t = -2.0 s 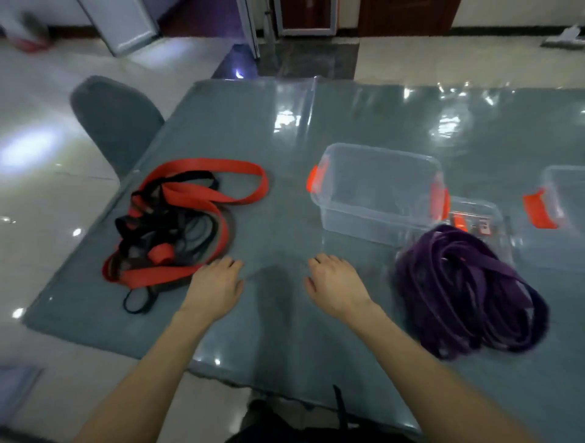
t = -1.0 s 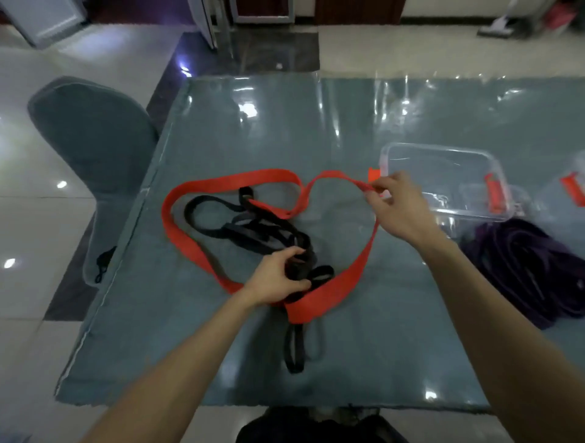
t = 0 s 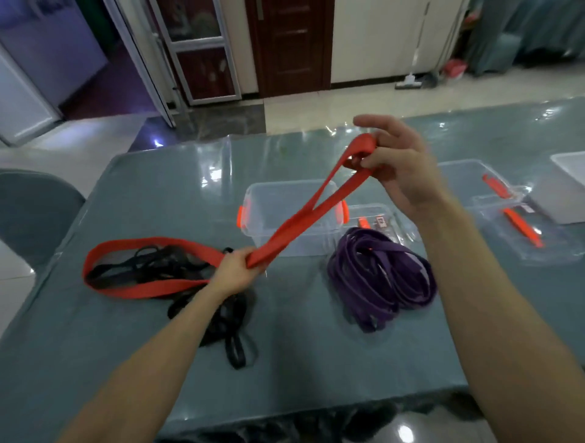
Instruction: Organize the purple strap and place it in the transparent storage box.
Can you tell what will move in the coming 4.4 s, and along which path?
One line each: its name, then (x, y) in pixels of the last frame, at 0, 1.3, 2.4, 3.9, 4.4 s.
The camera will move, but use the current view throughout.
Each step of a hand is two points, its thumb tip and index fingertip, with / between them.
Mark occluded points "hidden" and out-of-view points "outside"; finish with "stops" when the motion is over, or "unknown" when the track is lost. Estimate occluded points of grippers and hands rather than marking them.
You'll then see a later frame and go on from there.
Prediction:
red resistance band: (261, 256) (249, 233) (155, 169) (519, 263) (571, 251)
left hand: (266, 270)/(265, 259) (218, 244)/(224, 243) (156, 192)/(146, 170) (472, 264)/(462, 226) (542, 225)/(530, 222)
right hand: (359, 172)/(348, 135) (237, 186)/(258, 190) (202, 191)/(210, 185) (458, 235)/(445, 207) (548, 256)/(536, 221)

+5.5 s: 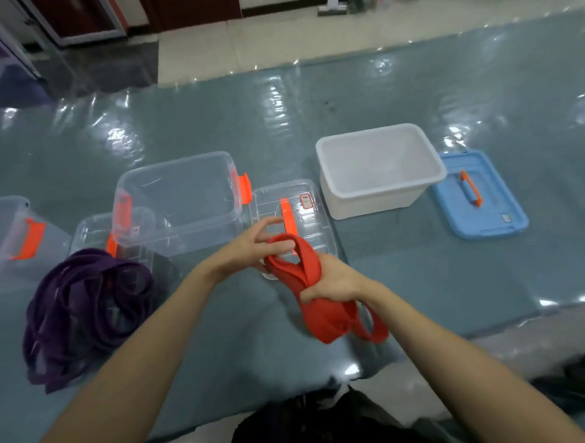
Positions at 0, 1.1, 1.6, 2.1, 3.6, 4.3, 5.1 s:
red resistance band: (318, 297) (388, 241) (386, 234) (392, 227) (405, 220) stops
left hand: (293, 241)/(291, 226) (417, 262)/(399, 219) (409, 268)/(394, 222) (420, 251)/(402, 214) (58, 376)/(31, 358) outside outside
right hand: (302, 300)/(289, 270) (426, 238)/(411, 214) (427, 254)/(422, 212) (434, 242)/(429, 209) (108, 338)/(110, 313) outside outside

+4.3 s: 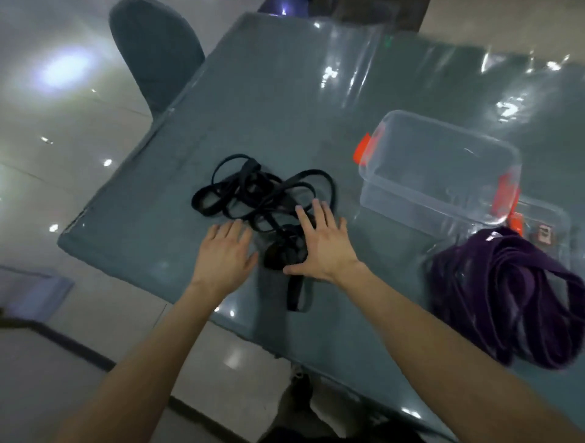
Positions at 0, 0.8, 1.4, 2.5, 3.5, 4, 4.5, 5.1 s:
wide black resistance band: (251, 192) (306, 213) (340, 172) (503, 221) outside outside outside outside
thin black resistance band: (285, 237) (329, 239) (363, 251) (371, 309) hidden outside outside outside
left hand: (256, 251)/(243, 229) (271, 158)/(270, 166) (188, 30)/(204, 47) (356, 231)/(360, 247) unknown
right hand: (283, 269)/(303, 205) (352, 223)/(355, 207) (413, 128)/(417, 131) outside outside outside outside outside

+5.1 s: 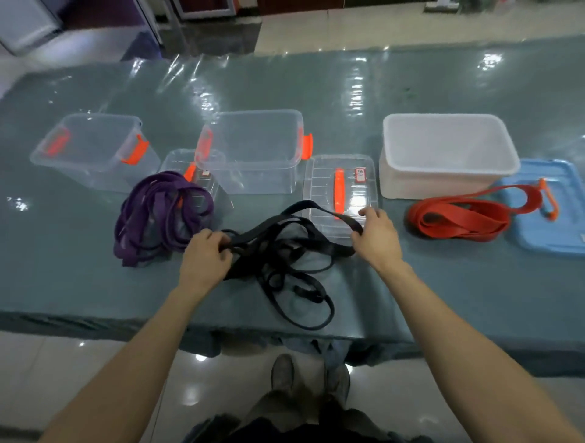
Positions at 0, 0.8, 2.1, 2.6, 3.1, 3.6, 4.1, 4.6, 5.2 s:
wide black resistance band: (283, 239) (284, 247) (240, 91) (217, 120) (235, 88) (255, 49) (275, 126) (269, 80) (338, 215)
thin black resistance band: (291, 285) (284, 286) (110, 335) (110, 335) (110, 335) (110, 335) (110, 335) (110, 335) (267, 275)
left hand: (225, 253)/(225, 245) (251, 224)/(247, 227) (257, 13)/(295, 14) (230, 36)/(219, 48) (213, 63)/(208, 15) (202, 21)/(176, 6) (244, 107)/(247, 84) (226, 14)/outside (259, 213)/(279, 194)
right hand: (358, 233)/(362, 216) (315, 281)/(329, 280) outside (341, 6)/outside (223, 49)/(227, 32) (319, 41)/(339, 52) (238, 19)/(244, 2) (204, 0)/(233, 34) (333, 163)/(365, 179)

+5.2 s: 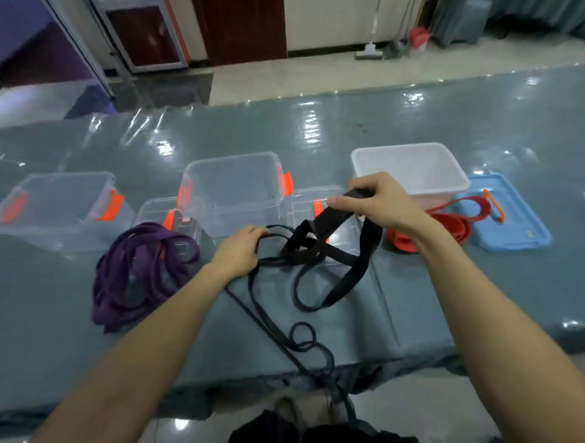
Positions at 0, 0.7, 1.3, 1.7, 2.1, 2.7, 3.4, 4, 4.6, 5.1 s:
wide black resistance band: (338, 247) (331, 271) (299, 276) (302, 277) (312, 249) (320, 166) (238, 142) (280, 176) (267, 157) (290, 243)
thin black resistance band: (274, 315) (277, 306) (259, 249) (184, 197) (203, 220) (254, 300) stops
left hand: (252, 254)/(269, 232) (282, 241)/(280, 239) (206, 83)/(205, 114) (94, 41)/(127, 70) (131, 85)/(148, 110) (277, 199)/(250, 162) (171, 105)/(172, 101) (243, 71)/(238, 85) outside (252, 254)/(257, 207)
right hand: (328, 200)/(356, 211) (368, 274)/(377, 281) (295, 264)/(311, 255) (323, 266)/(333, 261) (316, 176)/(324, 197) (280, 65)/(284, 70) (297, 185)/(303, 176) (271, 84)/(268, 44) (264, 209)/(272, 205) (271, 226)/(278, 221)

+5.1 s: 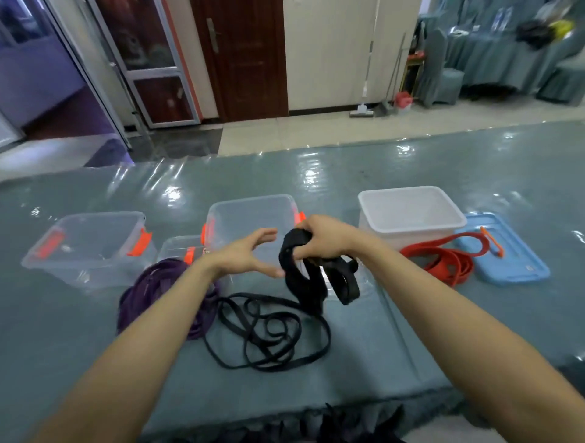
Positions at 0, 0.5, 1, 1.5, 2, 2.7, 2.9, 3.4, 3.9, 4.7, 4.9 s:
wide black resistance band: (313, 272) (333, 257) (330, 279) (326, 253) (324, 261) stops
thin black resistance band: (268, 332) (268, 332) (268, 332) (268, 332) (268, 332) (268, 332) (268, 332) (268, 332) (302, 346) (312, 304) (290, 281)
left hand: (281, 281)/(281, 241) (315, 286)/(311, 275) (326, 252)/(321, 250) (325, 227)/(312, 227) (311, 272)/(313, 269) (279, 357)/(260, 302) (232, 383)/(243, 328) (257, 363)/(263, 340) (264, 349)/(269, 324) (314, 311)/(306, 312) (298, 264)/(290, 245)
right hand: (297, 255)/(303, 252) (365, 254)/(359, 240) (321, 296)/(336, 267) (324, 258)/(345, 245) (327, 269)/(337, 258) (300, 325)/(308, 315) (272, 363)/(290, 298) (274, 361)/(287, 333) (325, 347)/(338, 336) (376, 186)/(374, 176) (382, 242)/(397, 220)

